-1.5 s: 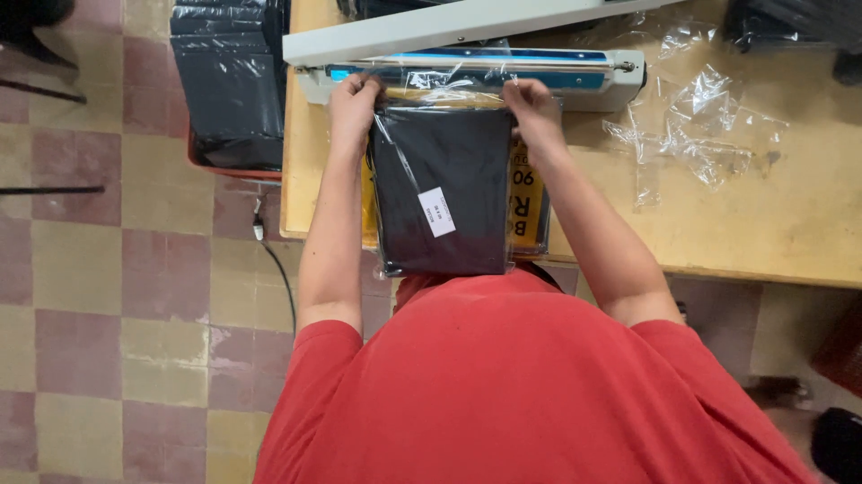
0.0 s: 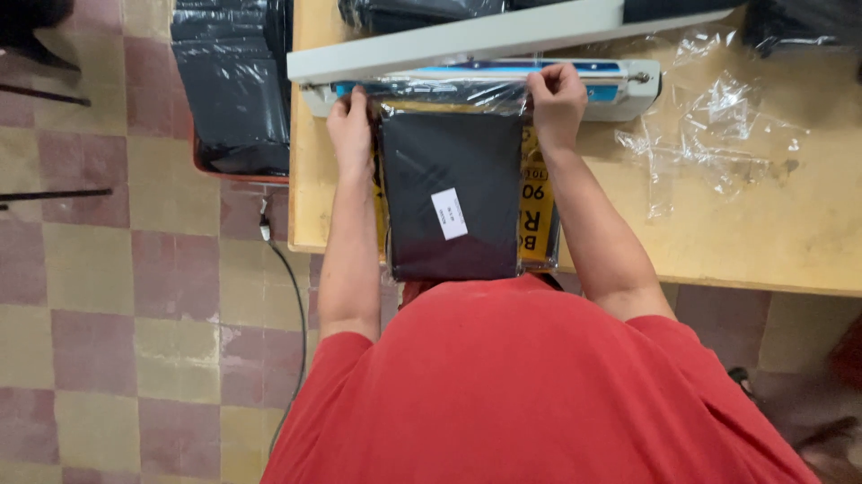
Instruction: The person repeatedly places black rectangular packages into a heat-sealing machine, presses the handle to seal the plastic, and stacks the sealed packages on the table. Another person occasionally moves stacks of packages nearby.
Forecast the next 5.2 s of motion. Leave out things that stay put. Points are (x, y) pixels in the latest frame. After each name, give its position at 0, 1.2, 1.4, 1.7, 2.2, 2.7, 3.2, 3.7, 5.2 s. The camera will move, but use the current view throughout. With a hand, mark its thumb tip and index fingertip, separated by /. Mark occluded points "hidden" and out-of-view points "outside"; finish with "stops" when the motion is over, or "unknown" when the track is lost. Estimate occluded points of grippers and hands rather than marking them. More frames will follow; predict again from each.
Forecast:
white heat sealer with black-grip handle: (505, 36) (505, 36) (505, 36) (505, 36) (505, 36) (479, 68) stops
left hand: (362, 90)/(369, 99) (367, 90)/(355, 94) (367, 91)/(356, 95) (365, 88)/(355, 98) (367, 89)/(357, 100) (364, 92)/(353, 104) (417, 120)/(388, 125) (428, 117)/(407, 116) (433, 123)/(407, 120)
right hand: (532, 75)/(535, 83) (539, 64)/(531, 64) (538, 63)/(530, 63) (537, 61)/(529, 61) (482, 59)/(500, 59) (477, 27)/(512, 50) (463, 48)/(511, 40) (464, 51)/(513, 24) (459, 51)/(508, 28)

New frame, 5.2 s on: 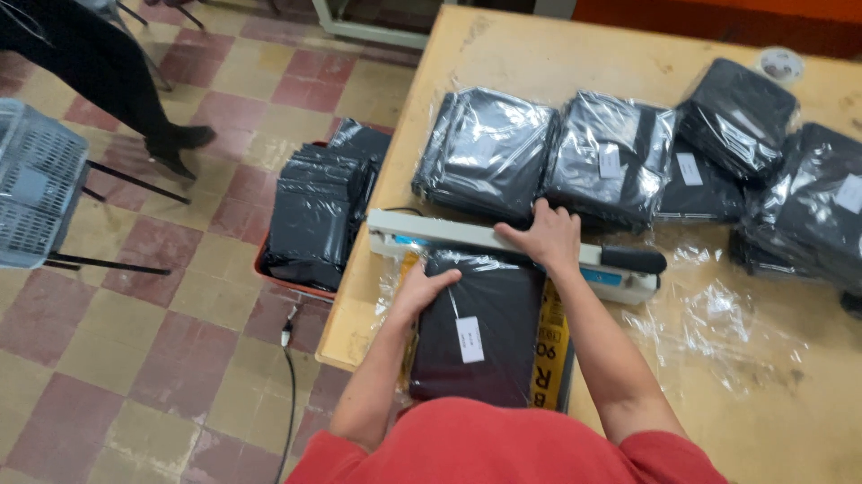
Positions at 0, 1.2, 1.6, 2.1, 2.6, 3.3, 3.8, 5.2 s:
black package in clear plastic with white label: (478, 327) (593, 377) (711, 311) (753, 167) (708, 161) (741, 202) stops
white heat sealer with black-grip handle: (515, 242) (541, 230) stops
pile of clear plastic scraps: (714, 323) (714, 323) (714, 323) (714, 323) (714, 323) (714, 323) (714, 323) (698, 338)
left hand: (468, 273)/(447, 267) (644, 406)/(612, 336) outside (645, 421)/(643, 399) (608, 389)/(607, 373) (647, 391)/(641, 372) (561, 420)/(559, 404) (665, 396)/(690, 341)
right hand: (497, 226)/(536, 217) (582, 414)/(577, 381) (740, 373)/(712, 360) (822, 165)/(803, 163) (767, 146)/(792, 132) (697, 304)/(701, 285) (531, 288)/(532, 288) (675, 299)/(671, 293)

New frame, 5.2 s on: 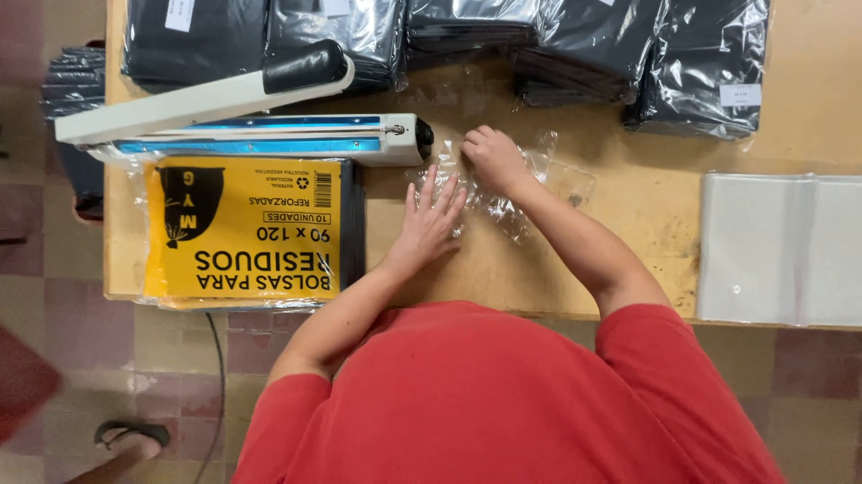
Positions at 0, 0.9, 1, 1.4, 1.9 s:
pile of clear plastic scraps: (493, 188) (492, 182) (495, 185) (502, 177) (466, 216)
left hand: (456, 252)/(465, 194) (455, 257)/(450, 201) (463, 266)/(461, 203) (442, 271)/(457, 205) (464, 232)/(481, 196)
right hand: (468, 153)/(463, 147) (489, 164)/(490, 163) (496, 197)/(494, 199) (523, 217)/(557, 160) (457, 247)/(473, 217)

